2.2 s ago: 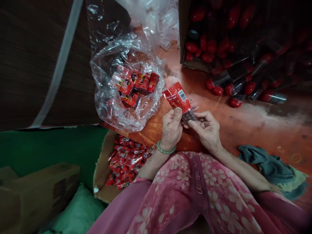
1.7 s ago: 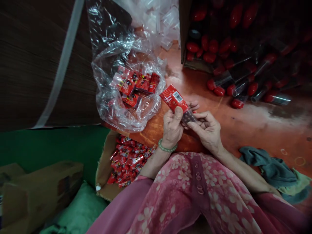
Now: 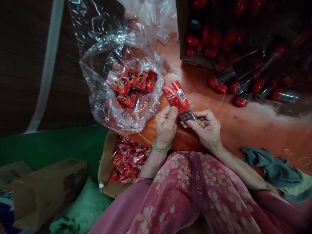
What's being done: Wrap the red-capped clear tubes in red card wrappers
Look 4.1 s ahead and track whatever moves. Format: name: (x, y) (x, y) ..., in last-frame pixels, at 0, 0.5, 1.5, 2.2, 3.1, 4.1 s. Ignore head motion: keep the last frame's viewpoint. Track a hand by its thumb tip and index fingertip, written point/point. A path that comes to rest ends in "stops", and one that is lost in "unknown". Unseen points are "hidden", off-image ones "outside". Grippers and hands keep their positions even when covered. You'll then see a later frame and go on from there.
red-capped clear tube: (186, 113) (193, 112) (187, 118) (186, 115) (189, 113) (189, 113)
red printed wrapper: (176, 98) (186, 98) (175, 109) (177, 107) (183, 107) (185, 110)
left hand: (173, 106)/(184, 108) (185, 108)/(193, 107) (185, 112)/(191, 107) (183, 110)/(194, 103) (191, 114)/(190, 110) (196, 114)/(195, 112)

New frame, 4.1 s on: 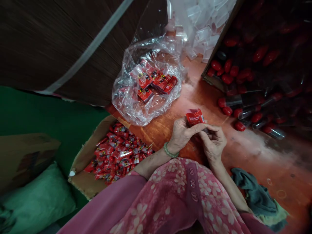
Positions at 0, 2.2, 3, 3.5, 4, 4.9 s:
red-capped clear tube: (198, 122) (101, 165) hidden hidden hidden hidden
red printed wrapper: (195, 118) (101, 165) hidden hidden hidden hidden
red-capped clear tube: (230, 101) (230, 101) (230, 101) (229, 100) (237, 100) (218, 147)
red printed wrapper: hidden (191, 125) (193, 121) (195, 126) (195, 127) (196, 142)
left hand: (206, 124)/(204, 123) (121, 159)/(113, 152) (194, 130)/(197, 129) (198, 130)/(198, 129) (197, 127)/(195, 126) (199, 146)/(196, 142)
right hand: (198, 131)/(204, 128) (196, 135)/(195, 129) (197, 132)/(192, 131) (229, 105)/(223, 100) (226, 107)/(224, 100) (219, 153)/(208, 144)

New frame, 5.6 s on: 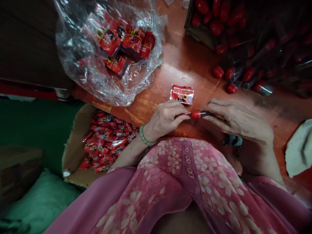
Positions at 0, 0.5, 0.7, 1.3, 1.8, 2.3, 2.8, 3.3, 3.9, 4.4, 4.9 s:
red-capped clear tube: (204, 114) (210, 100) (209, 99) (210, 97) (212, 103) (218, 107) (205, 111) (203, 111) (202, 110) (203, 106) (195, 98)
red printed wrapper: (188, 115) (187, 110) (187, 107) (188, 108) (190, 109) (193, 111) (190, 113) (190, 113) (184, 113) (187, 108) (181, 92)
left hand: (191, 116)/(188, 116) (190, 107)/(189, 110) (190, 108)/(189, 111) (192, 112)/(184, 115) (193, 115)/(186, 112) (192, 117)/(188, 116) (191, 116)/(187, 116) (192, 116)/(187, 116) (193, 119)/(190, 118) (196, 111)/(195, 109) (191, 95)/(189, 103)
right hand: (205, 116)/(199, 115) (195, 109)/(201, 103) (192, 109)/(200, 104) (195, 106)/(201, 101) (207, 111)/(199, 105) (215, 116)/(206, 108) (203, 117)/(194, 111) (202, 116)/(192, 113) (199, 114)/(191, 114) (199, 111)/(196, 110) (193, 99)/(192, 99)

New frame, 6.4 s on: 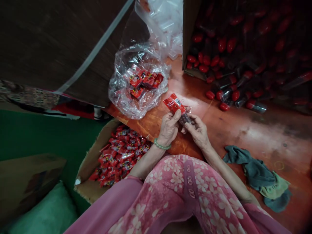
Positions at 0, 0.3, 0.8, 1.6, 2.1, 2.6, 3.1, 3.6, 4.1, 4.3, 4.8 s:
red-capped clear tube: (183, 116) (186, 113) (189, 112) (186, 120) (118, 150) hidden hidden hidden hidden hidden hidden
red printed wrapper: (175, 105) (180, 105) (185, 108) (184, 117) (118, 150) hidden hidden hidden hidden hidden hidden
red-capped clear tube: (234, 98) (234, 98) (234, 98) (234, 98) (234, 98) (234, 98) (234, 91) (235, 98) (211, 107) (194, 108) (198, 107)
left hand: (183, 110)/(187, 114) (189, 112)/(189, 111) (193, 117)/(193, 121) (189, 122)/(195, 126) (128, 151)/(125, 142) (183, 120)/(187, 112) (184, 114)/(182, 115) (182, 109)/(183, 112) (182, 110)/(179, 115) (182, 113)/(179, 117) (180, 118)/(178, 118)
right hand: (185, 123)/(185, 116) (187, 123)/(187, 118) (190, 121)/(193, 118) (186, 128)/(192, 127) (185, 123)/(185, 117) (188, 117)/(185, 117) (212, 102)/(214, 97) (229, 98)/(230, 90) (211, 110)/(213, 101) (197, 111)/(196, 104) (199, 111)/(198, 104)

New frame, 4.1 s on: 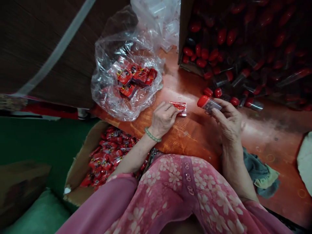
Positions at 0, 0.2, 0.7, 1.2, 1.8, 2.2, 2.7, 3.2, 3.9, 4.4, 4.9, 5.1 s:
red-capped clear tube: (210, 105) (192, 107) (195, 106) (196, 121) (193, 126) (196, 128) (194, 129) (193, 127) (193, 132) (195, 128) (190, 116) (188, 116)
red printed wrapper: (178, 107) (176, 107) (177, 115) (178, 122) (183, 128) (183, 129) (181, 130) (181, 130) (183, 134) (185, 129) (174, 107) (175, 103)
left hand: (180, 110)/(176, 114) (180, 112)/(176, 117) (179, 119)/(176, 119) (184, 127)/(179, 126) (185, 130)/(182, 130) (186, 131)/(183, 131) (187, 135)/(186, 133) (189, 132)/(187, 135) (192, 139)/(183, 142) (193, 137)/(187, 128) (185, 114)/(182, 116) (182, 111)/(179, 117)
right hand: (211, 110)/(212, 100) (195, 110)/(194, 102) (198, 111)/(197, 103) (202, 126)/(198, 120) (199, 130)/(191, 127) (199, 129)/(191, 128) (196, 130)/(189, 129) (195, 126)/(191, 122) (196, 134)/(191, 131) (200, 131)/(199, 125) (192, 120)/(193, 117) (188, 120)/(187, 118)

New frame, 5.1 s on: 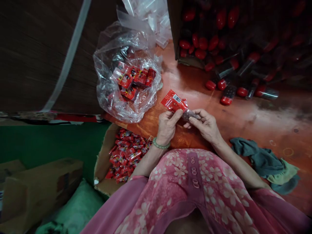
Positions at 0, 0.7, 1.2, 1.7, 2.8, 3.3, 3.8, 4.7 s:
red-capped clear tube: (189, 114) (190, 110) (193, 109) (192, 107) (188, 106) (163, 119) hidden hidden
red printed wrapper: (174, 102) (176, 100) (177, 98) (180, 101) (187, 105) (164, 121) hidden hidden
grey-green cloth: (264, 161) (264, 161) (264, 161) (264, 161) hidden hidden (256, 154) (263, 158)
left hand: (182, 110)/(181, 115) (187, 105)/(188, 106) (188, 101)/(187, 100) (190, 105)/(193, 103) (191, 102)/(201, 107) (170, 123)/(177, 120) unknown
right hand: (188, 118)/(188, 116) (189, 113)/(190, 111) (190, 114)/(191, 109) (191, 112)/(191, 110) (190, 118)/(195, 111) (186, 132)/(188, 122) (256, 153)/(254, 141) (265, 150)/(267, 152)

